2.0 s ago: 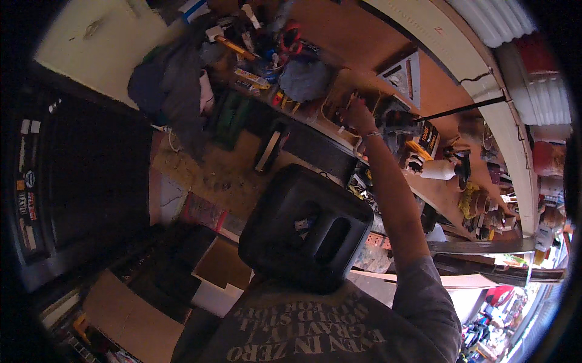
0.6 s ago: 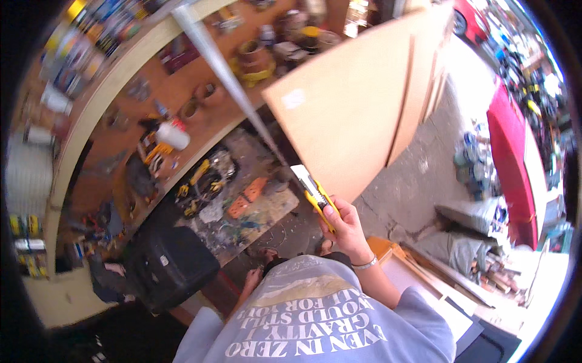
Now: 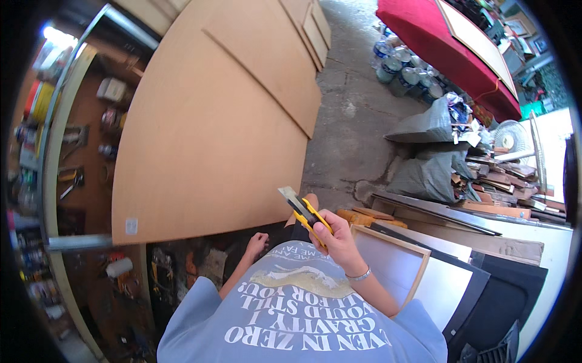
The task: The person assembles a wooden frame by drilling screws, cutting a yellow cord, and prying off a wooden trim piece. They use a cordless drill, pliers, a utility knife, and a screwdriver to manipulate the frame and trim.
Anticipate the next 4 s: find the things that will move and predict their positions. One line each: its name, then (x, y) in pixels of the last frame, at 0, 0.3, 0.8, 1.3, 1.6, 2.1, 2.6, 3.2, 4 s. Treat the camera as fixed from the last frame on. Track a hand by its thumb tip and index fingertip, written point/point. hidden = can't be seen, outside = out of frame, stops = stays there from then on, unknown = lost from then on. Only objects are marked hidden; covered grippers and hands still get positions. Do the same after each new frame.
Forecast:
yellow and black utility knife: (306, 216) (346, 137) (378, 46) (389, 4) outside outside outside outside outside
left hand: (267, 234)/(267, 237) (275, 218)/(273, 223) (296, 124)/(296, 129) (319, 64)/(318, 72) (333, 17)/(329, 24) outside outside outside outside
right hand: (314, 225)/(311, 228) (352, 143)/(344, 149) (379, 49)/(376, 51) (388, 5)/(387, 7) outside outside outside outside outside

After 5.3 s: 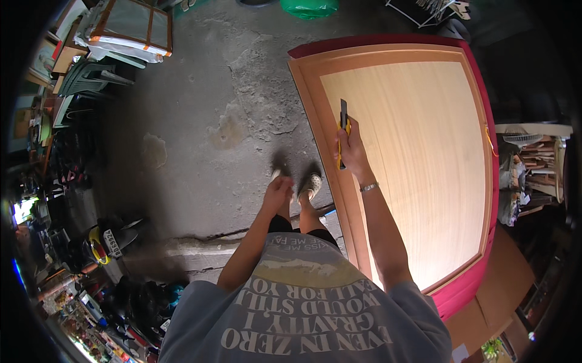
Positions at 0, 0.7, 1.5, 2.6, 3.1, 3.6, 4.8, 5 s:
yellow and black utility knife: (344, 132) (314, 90) (312, 91) (334, 185) (346, 229) (356, 266) hidden hidden
left hand: (289, 179)/(292, 180) (315, 141)/(318, 144) (316, 139)/(321, 142) (319, 172)/(322, 177) (331, 203)/(330, 210) (338, 218)/(338, 225) (342, 232)/(338, 222) (341, 232)/(338, 221)
right hand: (340, 129)/(342, 118) (314, 91)/(317, 83) (309, 91)/(315, 91) (334, 188)/(337, 185) (345, 236)/(348, 228) (355, 270)/(357, 266) (363, 316)/(363, 311) (364, 321)/(364, 317)

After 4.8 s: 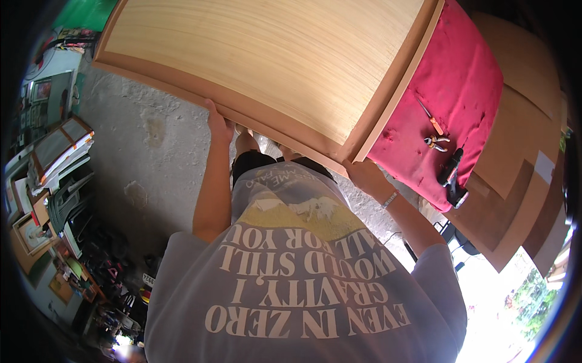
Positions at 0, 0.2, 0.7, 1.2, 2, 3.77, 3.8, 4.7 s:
yellow and black utility knife: hidden hidden hidden (372, 149) (308, 128) (306, 131) (305, 131) (300, 129)
right hand: (352, 171)/(347, 164) (361, 176)/(357, 172) (355, 169)/(356, 169) (371, 153)/(370, 145) (305, 131)/(315, 128) (305, 134)/(308, 127) (304, 134)/(308, 127) (300, 132)/(304, 128)

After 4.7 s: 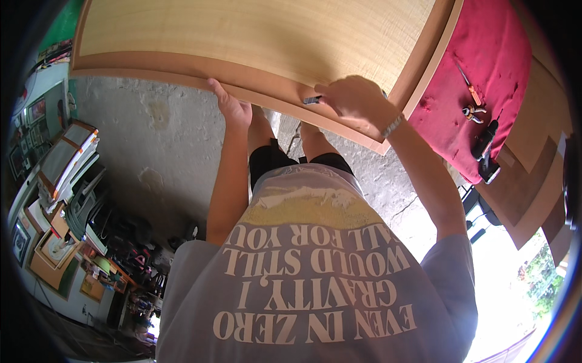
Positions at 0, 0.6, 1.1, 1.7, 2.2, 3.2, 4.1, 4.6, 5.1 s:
yellow and black utility knife: (323, 100) (461, 97) (451, 102) stops
orange-handled screwdriver: (470, 86) (470, 86) (465, 85) (416, 101) (385, 99) (375, 91) (374, 100) (378, 96) (388, 104)
left hand: (208, 82)/(221, 67) (240, 88)/(217, 77) (332, 143)/(344, 125) (335, 142)/(344, 125) (339, 138)/(349, 123) (340, 133)/(348, 122) (337, 138)/(351, 122) (341, 134)/(347, 123) (337, 145)/(351, 125)
right hand: (323, 102)/(326, 97) (451, 103)/(469, 92) (467, 83)/(475, 89) (432, 80)/(444, 75) (396, 81)/(403, 71) (376, 71)/(387, 59) (381, 68)/(387, 58) (385, 73)/(392, 62) (407, 85)/(410, 76)

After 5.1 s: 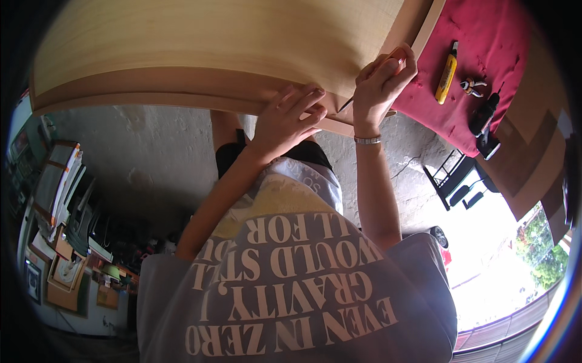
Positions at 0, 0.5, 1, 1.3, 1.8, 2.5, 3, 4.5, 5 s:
orange-handled screwdriver: (369, 82) (355, 59) (367, 113) (337, 50) (298, 54) (289, 53) (240, 3) (134, 105) (125, 38)
left hand: (313, 132)/(326, 109) (314, 128)/(320, 111) (318, 129)/(323, 111) (263, 113)/(252, 90) (247, 110)/(238, 91) (247, 110)/(239, 89) (176, 99)/(156, 80) (180, 102)/(168, 82) (126, 98)/(112, 83)
right hand: (393, 58)/(396, 46) (358, 44)/(365, 28) (389, 101)/(398, 94) (363, 23)/(378, 14) (312, 19)/(318, 4) (296, 28)/(303, 9) outside (135, 105)/(135, 101) (123, 11)/(125, 0)

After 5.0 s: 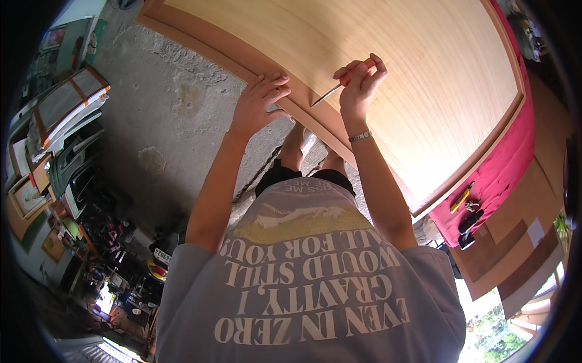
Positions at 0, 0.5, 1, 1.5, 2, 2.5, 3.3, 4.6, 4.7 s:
orange-handled screwdriver: (344, 82) (341, 81) (333, 75) (335, 36) (279, 33) (283, 37) (276, 33) outside (223, 1)
left hand: (287, 114)/(287, 91) (292, 117)/(290, 95) (293, 118)/(291, 96) (275, 108)/(273, 83) (228, 78)/(231, 57) (234, 81)/(234, 58) (234, 81)/(235, 58) (192, 54)/(189, 35) (192, 54)/(189, 36)
right hand: (362, 64)/(367, 56) (361, 63)/(365, 56) (346, 55)/(352, 47) (354, 21)/(361, 15) (299, 13)/(305, 5) (305, 16)/(311, 10) (296, 11)/(302, 5) outside outside

